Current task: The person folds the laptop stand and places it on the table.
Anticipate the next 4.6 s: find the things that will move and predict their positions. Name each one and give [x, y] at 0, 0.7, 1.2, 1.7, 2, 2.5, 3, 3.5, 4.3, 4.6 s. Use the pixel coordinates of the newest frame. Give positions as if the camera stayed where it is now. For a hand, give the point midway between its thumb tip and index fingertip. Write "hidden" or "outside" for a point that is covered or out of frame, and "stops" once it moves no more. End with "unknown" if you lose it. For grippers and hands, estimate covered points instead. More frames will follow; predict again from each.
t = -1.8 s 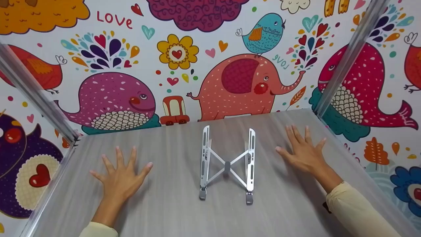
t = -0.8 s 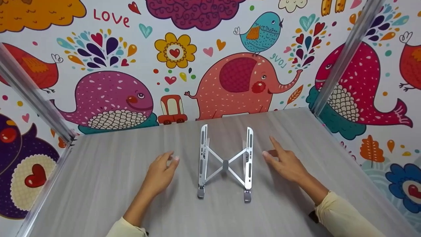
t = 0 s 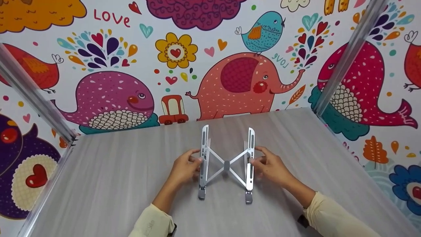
left hand: [200, 157] [204, 159] [203, 161] [199, 166] [198, 169] [198, 168] [199, 170] [200, 168] [204, 167] [204, 166]
right hand: [250, 158] [248, 163] [247, 165] [243, 163] [241, 162] [240, 160] [241, 161] [240, 161] [236, 162] [234, 162]

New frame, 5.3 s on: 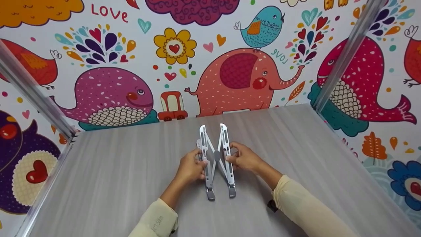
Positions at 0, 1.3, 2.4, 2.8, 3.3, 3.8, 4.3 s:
left hand: [206, 161] [210, 160] [214, 179] [213, 184] [211, 181] stops
right hand: [225, 159] [213, 159] [205, 129] [203, 130] [204, 130] [210, 128] [223, 128]

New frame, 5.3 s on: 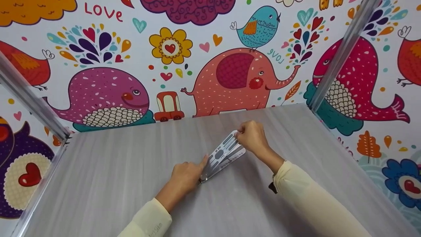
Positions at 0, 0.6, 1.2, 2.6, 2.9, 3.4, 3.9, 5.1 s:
left hand: [204, 169] [201, 176] [198, 171] [196, 162] [195, 158] [194, 156] [202, 160] [206, 155]
right hand: [236, 137] [240, 132] [233, 153] [237, 164] [238, 167] [238, 173] [239, 168] [240, 182]

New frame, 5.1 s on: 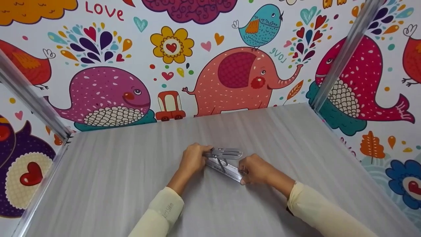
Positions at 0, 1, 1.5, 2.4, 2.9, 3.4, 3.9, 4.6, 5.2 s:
silver folding laptop stand: [223, 160] [218, 165] [217, 166] [215, 166] [215, 166] [215, 166] [215, 166] [213, 167] [213, 162]
left hand: [208, 155] [214, 151] [213, 152] [202, 155] [205, 171] [206, 160] [208, 154] [211, 177] [219, 184]
right hand: [242, 182] [220, 194] [218, 194] [222, 173] [217, 164] [216, 155] [215, 151] [216, 177] [218, 184]

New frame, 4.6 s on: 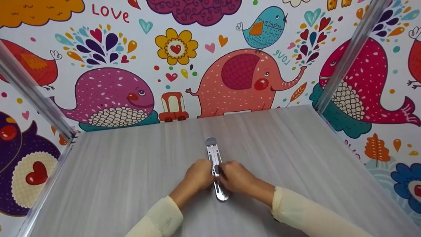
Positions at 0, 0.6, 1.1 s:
silver folding laptop stand: [216, 169] [216, 163] [215, 157]
left hand: [213, 178] [222, 185] [221, 178]

